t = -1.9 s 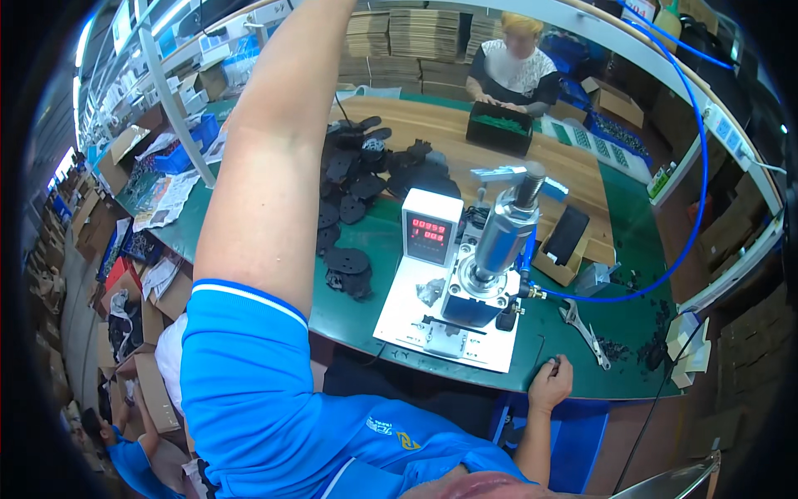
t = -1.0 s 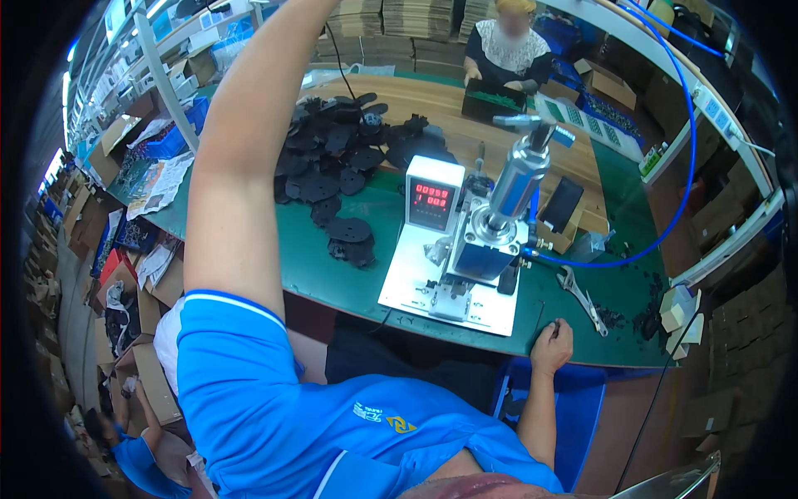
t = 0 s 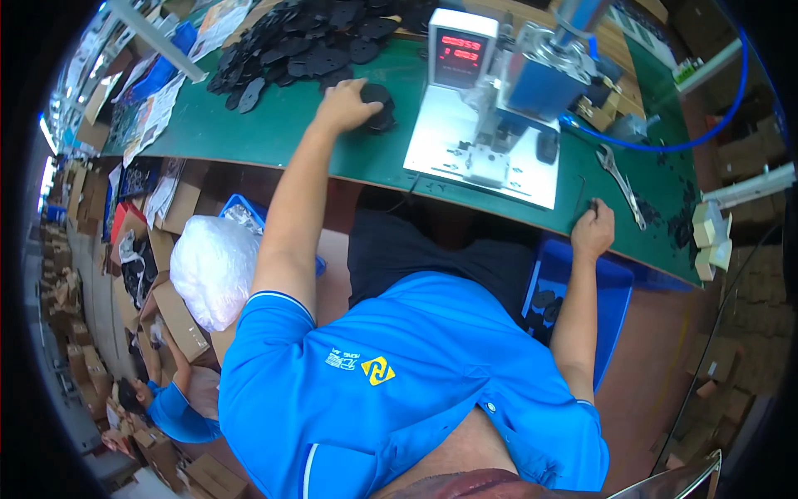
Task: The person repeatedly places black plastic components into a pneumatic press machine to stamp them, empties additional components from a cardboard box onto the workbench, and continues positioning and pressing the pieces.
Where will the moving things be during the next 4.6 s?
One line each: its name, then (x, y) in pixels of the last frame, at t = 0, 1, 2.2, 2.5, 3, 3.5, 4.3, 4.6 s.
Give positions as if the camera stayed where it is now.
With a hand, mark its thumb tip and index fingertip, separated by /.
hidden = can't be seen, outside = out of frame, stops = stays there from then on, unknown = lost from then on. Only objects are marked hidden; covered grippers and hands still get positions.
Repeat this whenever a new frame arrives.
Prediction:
black oval plastic plate: (373, 97) (326, 145) (491, 173) (493, 174) (485, 184) (485, 176) stops
left hand: (371, 99)/(360, 78) (336, 158)/(324, 138) (473, 183)/(492, 166) (474, 183)/(490, 165) (449, 185)/(470, 159) (376, 130)/(372, 105) (369, 128)/(369, 107) (365, 129)/(364, 106)
right hand: (595, 211)/(594, 199) (594, 205)/(594, 198) (592, 212)/(594, 205) (516, 204)/(517, 180) (502, 200)/(502, 173) (497, 195)/(499, 172) stops

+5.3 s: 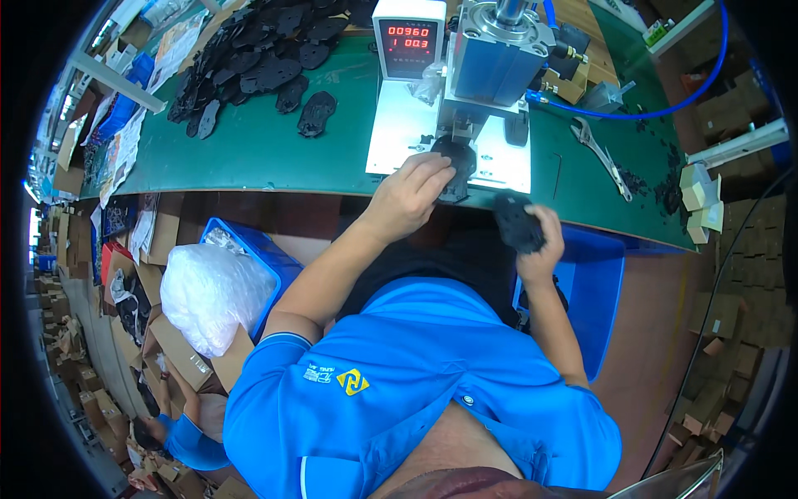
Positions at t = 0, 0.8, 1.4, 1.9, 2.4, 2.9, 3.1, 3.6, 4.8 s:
black oval plastic plate: (453, 166) (447, 162) (454, 169) (455, 172) (452, 170) (453, 168) (474, 166) (549, 296) hidden
black oval plastic plate: (317, 114) (317, 114) (317, 114) (317, 114) (319, 151) (332, 184) (396, 185) (454, 169) (456, 167)
left hand: (431, 191)/(451, 171) (416, 187)/(453, 165) (436, 191)/(454, 171) (394, 175)/(411, 142) (333, 166)/(317, 146) (326, 204)/(331, 183) (378, 204)/(394, 182) (439, 181)/(454, 165) (410, 185)/(422, 153)
right hand: (515, 229)/(522, 209) (513, 330)/(510, 333) (522, 230)/(525, 215) (470, 197)/(467, 170) (464, 194)/(462, 168) (465, 193)/(464, 167) (477, 185)/(480, 163) (555, 307)/(558, 300) (466, 193)/(466, 170)

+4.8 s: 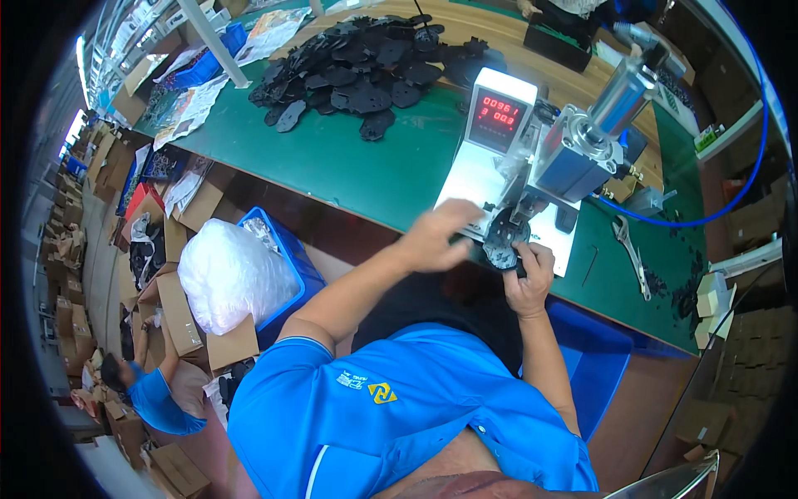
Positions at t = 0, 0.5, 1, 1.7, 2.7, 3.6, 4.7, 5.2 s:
black oval plastic plate: (505, 237) (505, 242) (503, 239) (563, 304) hidden hidden hidden hidden
black oval plastic plate: (377, 125) (380, 150) (390, 222) (505, 235) (499, 239) (506, 242) (516, 237) (568, 348)
black oval plastic plate: hidden hidden hidden hidden hidden hidden (412, 194) (404, 226)
left hand: (462, 243)/(481, 217) (380, 165)/(371, 145) (383, 240)/(390, 221) (480, 247)/(504, 236) (479, 247)/(499, 232) (361, 91)/(331, 79) (406, 215)/(408, 190) (394, 243)/(409, 226)
right hand: (508, 262)/(514, 242) (505, 264)/(511, 245) (503, 263)/(510, 244) (565, 324)/(570, 307) (548, 306)/(555, 291) (508, 261)/(514, 247) (512, 260)/(518, 242) (563, 359)/(572, 349)

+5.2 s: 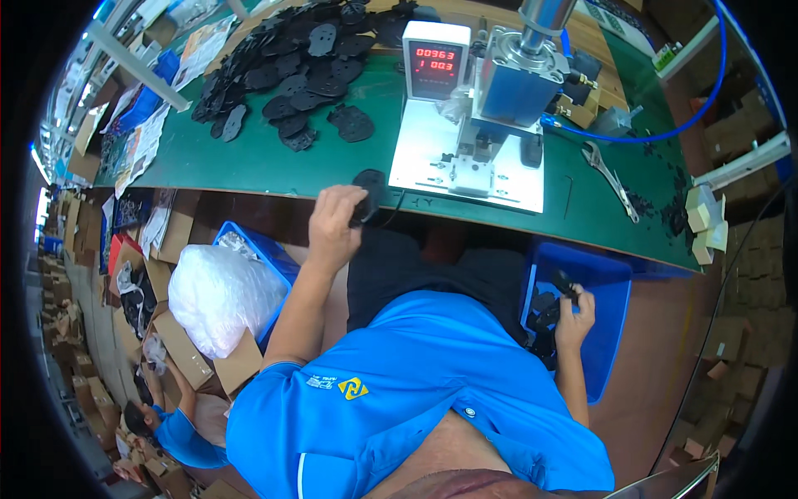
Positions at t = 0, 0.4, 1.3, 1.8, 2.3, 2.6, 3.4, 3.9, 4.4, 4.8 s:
black oval plastic plate: (367, 196) (475, 184) (478, 188) (489, 186) (472, 187) (472, 187) (552, 241) hidden hidden hidden
black oval plastic plate: (352, 122) (352, 122) (352, 122) (353, 147) (346, 194) (348, 199) (474, 184) stops
left hand: (361, 215)/(371, 194) (458, 193)/(475, 177) (456, 212)/(466, 178) (375, 163)/(357, 151) (347, 208)/(350, 184) (342, 215)/(350, 192) (455, 195)/(474, 183) (455, 200)/(472, 184) (459, 198)/(473, 183) (425, 198)/(433, 167)
right hand: (562, 297)/(569, 286) (524, 344)/(526, 343) (496, 213)/(490, 189) (499, 215)/(493, 188) (484, 213)/(484, 190) (482, 214)/(481, 191) (552, 256)/(559, 240) (554, 325)/(556, 324) (514, 227)/(516, 205) (487, 209)/(487, 185)

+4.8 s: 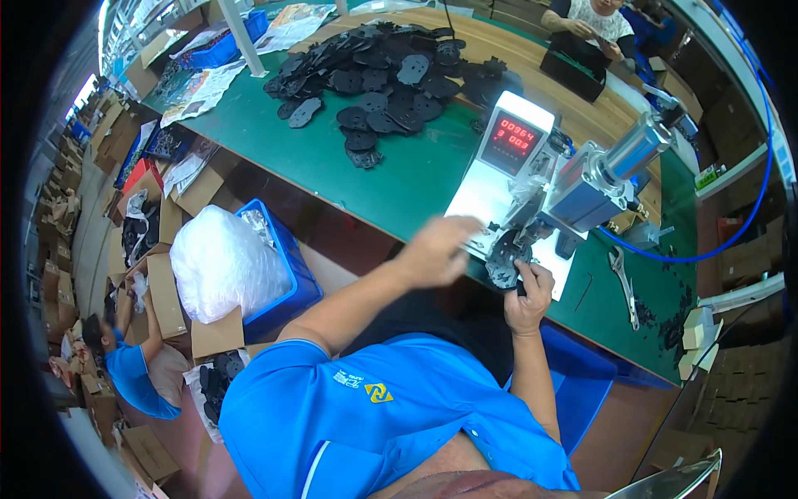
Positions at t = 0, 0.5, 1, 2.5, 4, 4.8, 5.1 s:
black oval plastic plate: (365, 156) (398, 191) (404, 228) (511, 261) (505, 259) (557, 357) (521, 413)
black oval plastic plate: (360, 140) (360, 140) (360, 140) (360, 140) (390, 220) (511, 259) (510, 259)
left hand: (462, 255)/(480, 231) (406, 212)/(401, 180) (388, 245)/(402, 226) (498, 271)/(512, 259) (384, 240)/(401, 221) (490, 259)/(506, 256) (487, 264)/(507, 256)
right hand: (511, 282)/(518, 261) (509, 281)/(515, 261) (507, 283)/(513, 262) (529, 311)/(544, 289) (507, 287)/(513, 265) (552, 371)/(560, 361) (521, 419)/(526, 417)

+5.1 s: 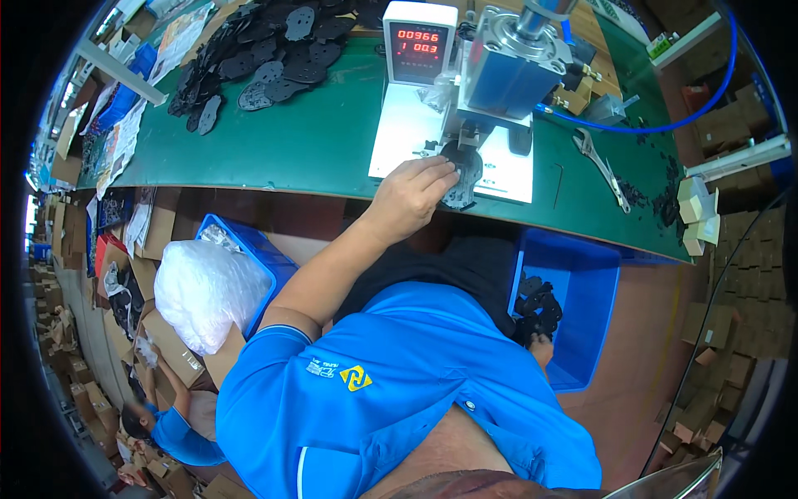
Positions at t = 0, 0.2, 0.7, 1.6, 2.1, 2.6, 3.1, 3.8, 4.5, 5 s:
black oval plastic plate: (460, 175) (469, 175) (456, 180) (460, 177) (454, 174) (501, 188) (533, 328) hidden hidden hidden
black oval plastic plate: hidden hidden hidden (326, 109) (330, 182) (436, 183) (463, 174) (460, 174) stops
black oval plastic plate: hidden hidden hidden hidden (294, 101) (294, 101) (294, 101) (294, 101) (289, 102) (326, 120)
left hand: (439, 187)/(457, 172) (450, 187)/(466, 173) (441, 191)/(458, 176) (318, 102)/(309, 86) (341, 208)/(339, 180) (418, 193)/(435, 178) (449, 189)/(465, 173) (443, 193)/(463, 172) (320, 106)/(316, 80) (319, 133)/(321, 111)
right hand: (538, 332)/(542, 328) (535, 315)/(544, 303) (476, 199)/(470, 173) (476, 200)/(472, 175) (471, 197)/(467, 172) (497, 205)/(502, 183) (539, 324)/(540, 325) (502, 222)/(504, 201) (464, 200)/(465, 178) (464, 201)/(466, 180)

